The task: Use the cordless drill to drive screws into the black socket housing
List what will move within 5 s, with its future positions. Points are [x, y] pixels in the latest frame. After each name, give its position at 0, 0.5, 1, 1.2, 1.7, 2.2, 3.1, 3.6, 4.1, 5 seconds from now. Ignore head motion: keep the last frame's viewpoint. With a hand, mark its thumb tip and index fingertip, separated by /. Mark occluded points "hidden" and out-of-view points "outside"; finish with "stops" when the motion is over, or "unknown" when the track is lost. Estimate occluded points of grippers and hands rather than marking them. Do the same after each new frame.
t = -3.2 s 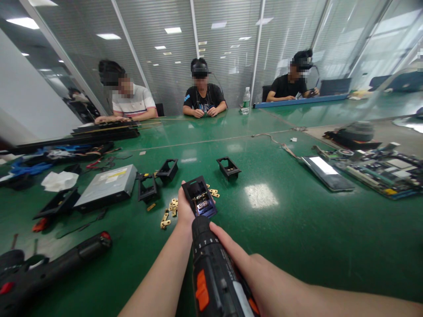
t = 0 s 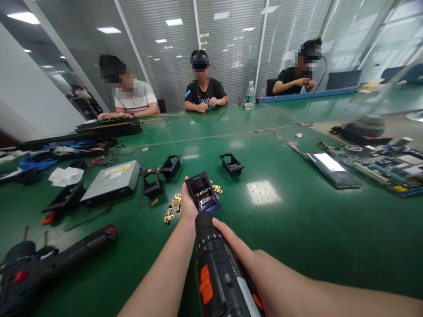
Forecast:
black and orange cordless drill: [220, 271] [222, 273] [224, 275] [236, 269] [236, 267] [232, 265] [244, 261] [245, 260] hidden hidden

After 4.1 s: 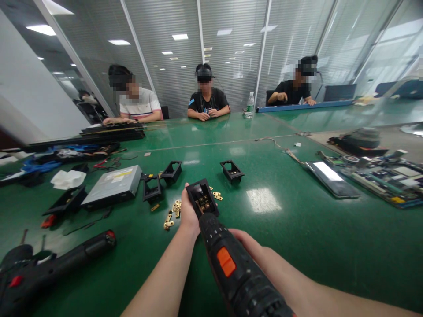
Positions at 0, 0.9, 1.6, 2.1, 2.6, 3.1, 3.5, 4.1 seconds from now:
black and orange cordless drill: hidden hidden [245, 272] [250, 269] [240, 275] [240, 272] [237, 271] [234, 266]

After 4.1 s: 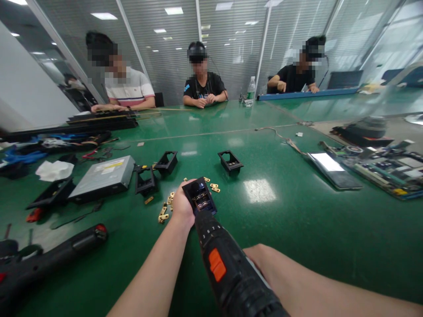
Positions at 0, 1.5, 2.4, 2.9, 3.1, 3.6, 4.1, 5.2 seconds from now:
right hand: outside/[271, 310] outside outside/[247, 305] outside/[243, 302] outside/[244, 302] outside/[250, 302] unknown

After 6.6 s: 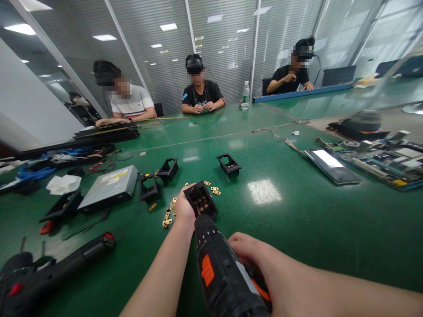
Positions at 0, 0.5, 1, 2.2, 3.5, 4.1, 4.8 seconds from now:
black and orange cordless drill: [225, 271] [229, 269] hidden [255, 257] stops
right hand: outside/[227, 266] [256, 287]/[237, 215] unknown

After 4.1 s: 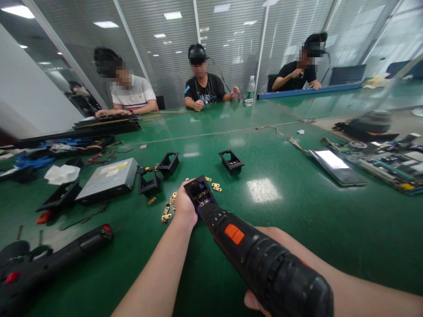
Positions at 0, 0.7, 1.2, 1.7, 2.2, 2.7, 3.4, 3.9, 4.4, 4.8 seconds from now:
black and orange cordless drill: [258, 259] [255, 257] [255, 257] [254, 257] [248, 260] [233, 260] [232, 260] [232, 260] [236, 259] [239, 259]
right hand: [248, 249]/[243, 247] [254, 281]/[250, 270] [254, 286]/[251, 273] [252, 281]/[250, 271] [249, 280]/[249, 271] [245, 294]/[246, 276] [250, 271]/[246, 272] [249, 275]/[251, 273] [248, 303]/[258, 290] [249, 310]/[265, 301]

